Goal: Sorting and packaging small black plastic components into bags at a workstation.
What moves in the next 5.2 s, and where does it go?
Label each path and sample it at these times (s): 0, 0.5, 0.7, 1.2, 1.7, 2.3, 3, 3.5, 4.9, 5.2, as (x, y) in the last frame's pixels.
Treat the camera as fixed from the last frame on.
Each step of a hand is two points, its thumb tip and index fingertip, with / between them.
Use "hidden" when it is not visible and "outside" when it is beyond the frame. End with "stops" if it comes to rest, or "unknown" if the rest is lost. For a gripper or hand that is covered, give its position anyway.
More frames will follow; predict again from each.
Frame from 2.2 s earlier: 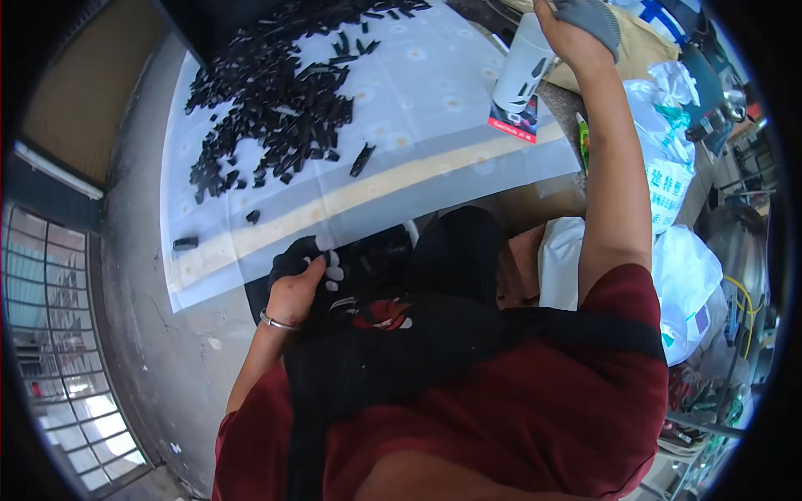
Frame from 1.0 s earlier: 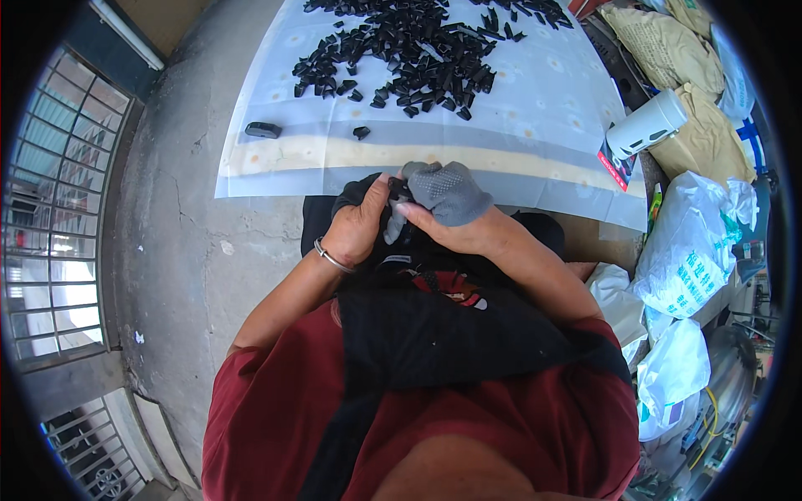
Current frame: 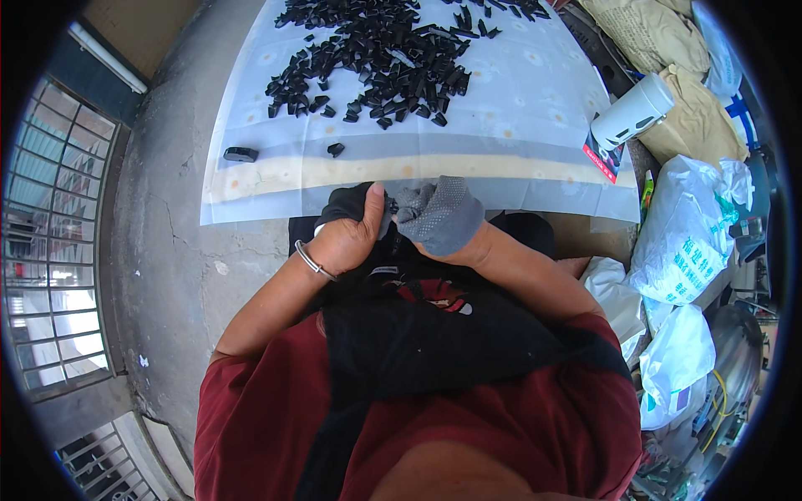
small black plastic cap: (336, 149) (336, 149) (336, 149) (336, 149) hidden hidden (388, 163) hidden hidden hidden
left hand: (379, 185)/(382, 197) (390, 176)/(387, 195) (387, 181)/(381, 201) (392, 192)/(388, 215) (340, 152)/(341, 138) (352, 147)/(353, 135) (395, 165)/(388, 130) (397, 156)/(396, 163) (378, 122)/(379, 114) (376, 129)/(375, 121)
right hand: (406, 218)/(398, 209) (404, 216)/(401, 203) (412, 208)/(405, 193) (401, 225)/(398, 206) (445, 85)/(448, 74) (487, 123)/(491, 111) (403, 178)/(401, 158) (406, 185)/(407, 166) (481, 121)/(470, 108) (447, 141)/(447, 126)

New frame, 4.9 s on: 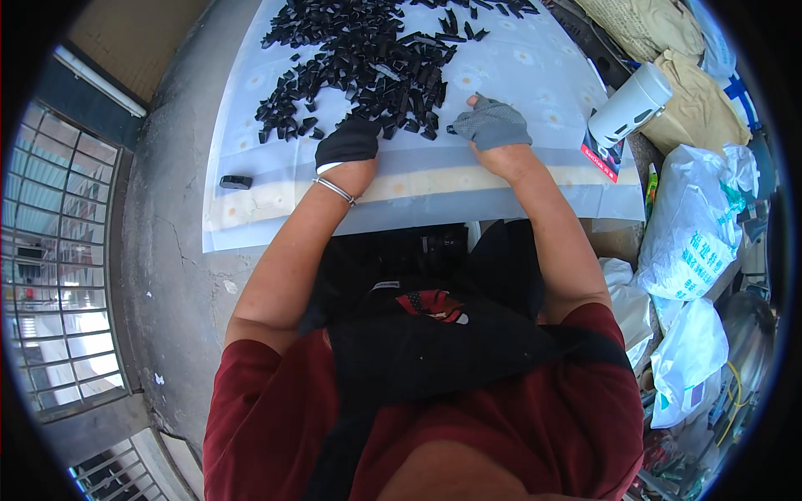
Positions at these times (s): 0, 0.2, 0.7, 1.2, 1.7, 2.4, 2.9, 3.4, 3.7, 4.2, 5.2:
long black plastic piece: hidden hidden hidden hidden hidden (459, 149) (400, 208) (389, 196) (396, 187) (399, 190) hidden
left hand: (369, 140)/(370, 131) (367, 148)/(365, 139) (381, 167)/(394, 184) (383, 166)/(384, 189) (369, 136)/(357, 128) (369, 151)/(369, 142) (403, 202)/(398, 172) (378, 175)/(391, 186) (375, 166)/(384, 197) (390, 175)/(387, 193) (409, 144)/(411, 130)
right hand: (473, 130)/(461, 117) (438, 154)/(438, 139) (398, 188)/(404, 177) (414, 201)/(423, 194) (410, 136)/(411, 119) (451, 147)/(452, 127) (410, 213)/(400, 188) (393, 205)/(398, 182) (417, 203)/(421, 190) (413, 210)/(413, 201) (467, 123)/(449, 112)

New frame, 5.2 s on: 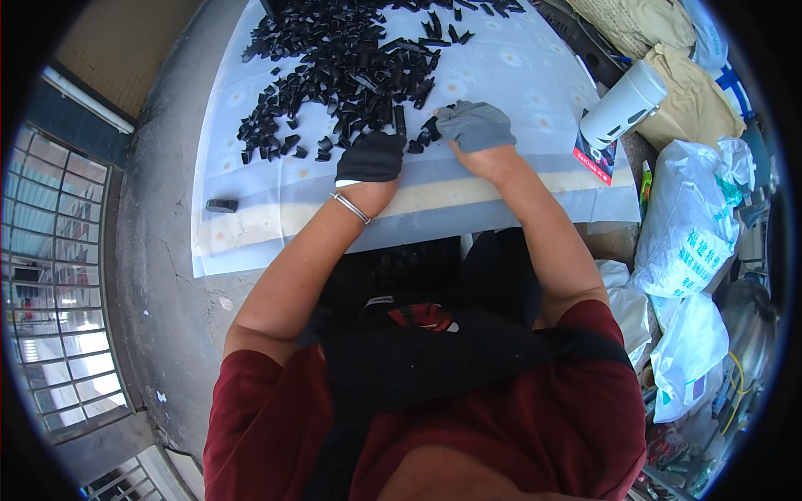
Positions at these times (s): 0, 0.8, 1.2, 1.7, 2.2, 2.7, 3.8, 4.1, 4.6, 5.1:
left hand: (396, 156)/(397, 141) (387, 219)/(396, 191) (366, 187)/(378, 211) (384, 206)/(383, 221) (382, 206)/(382, 220) (371, 195)/(374, 218) (388, 199)/(400, 231) (370, 196)/(354, 206) (394, 245)/(375, 237) (350, 255)/(329, 229)
right hand: (455, 131)/(436, 120) (402, 223)/(392, 203) (409, 221)/(411, 204) (406, 237)/(402, 229) (409, 240)/(402, 232) (414, 248)/(408, 238) (409, 232)/(418, 229) (418, 226)/(419, 211) (488, 312)/(472, 302) (585, 397)/(591, 397)

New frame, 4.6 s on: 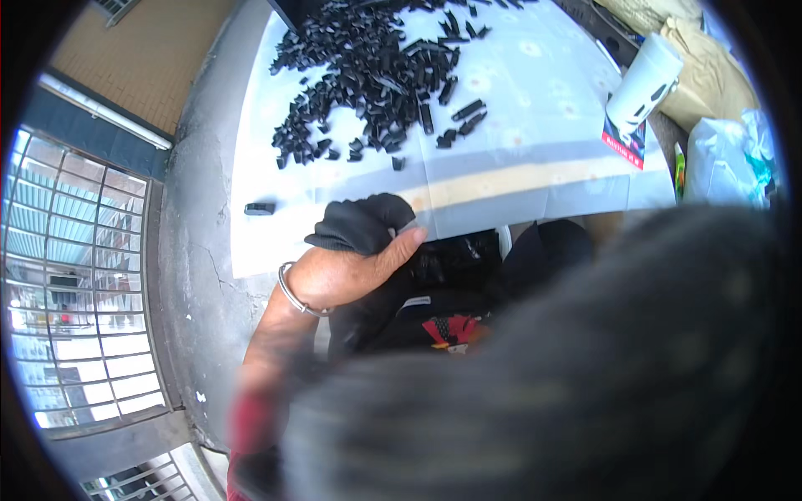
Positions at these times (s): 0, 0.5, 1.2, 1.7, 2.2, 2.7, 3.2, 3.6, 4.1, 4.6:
long black plastic piece: (472, 123) (472, 123) (472, 123) (472, 123) (472, 123) (466, 129) (471, 119) (476, 110) (429, 146) (409, 188)
small black plastic cap: (397, 163) (397, 163) (397, 163) (397, 163) (397, 163) (397, 163) (402, 168) (406, 172) (410, 177) hidden
left hand: (418, 230)/(402, 225) (370, 237)/(351, 215) (201, 404)/(139, 347) unknown
right hand: (503, 289)/(481, 276) (611, 388)/(614, 387) unknown

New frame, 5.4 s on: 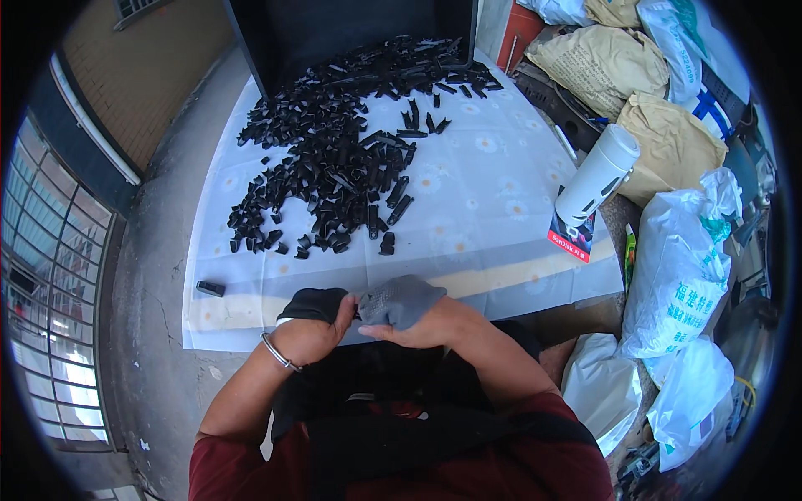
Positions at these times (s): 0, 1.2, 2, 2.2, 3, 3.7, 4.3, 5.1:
long black plastic piece: (400, 209) (366, 259) (365, 269) hidden hidden hidden hidden hidden
long black plastic piece: (372, 220) hidden hidden (379, 236) (353, 287) (357, 288) (352, 306) hidden
left hand: (353, 300)/(341, 314) (344, 264)/(341, 258) (345, 258)/(356, 273) (327, 252)/(341, 266) (334, 277)/(358, 279) (339, 271)/(343, 294) (347, 294)/(340, 310) (345, 256)/(341, 239)
right hand: (384, 310)/(375, 296) (359, 269)/(364, 255) (368, 286)/(370, 271) (385, 256)/(388, 248) (351, 298)/(353, 280) (378, 300)/(374, 286) (370, 314)/(363, 300) (400, 252)/(386, 242)

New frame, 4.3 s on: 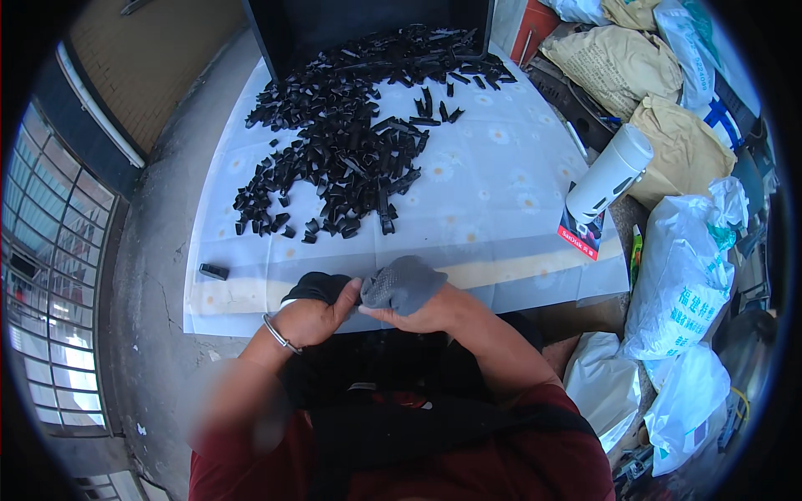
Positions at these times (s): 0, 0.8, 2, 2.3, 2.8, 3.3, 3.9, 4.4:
long black plastic piece: hidden hidden hidden (366, 274) (366, 269) (372, 303) hidden hidden
long black plastic piece: hidden hidden (435, 224) (435, 224) (435, 224) (435, 224) (407, 242) (381, 258)
left hand: (356, 280)/(348, 297) (354, 242)/(350, 224) (340, 258)/(337, 243) (358, 265)/(358, 253) (346, 252)/(358, 276) (351, 268)/(340, 274) (333, 240)/(330, 222) (361, 272)/(354, 243)
right hand: (378, 302)/(371, 287) (410, 240)/(397, 229) (403, 258)/(398, 246) (377, 289)/(373, 273) (389, 286)/(386, 275) (393, 278)/(400, 266) (406, 256)/(404, 246) (375, 269)/(379, 260)

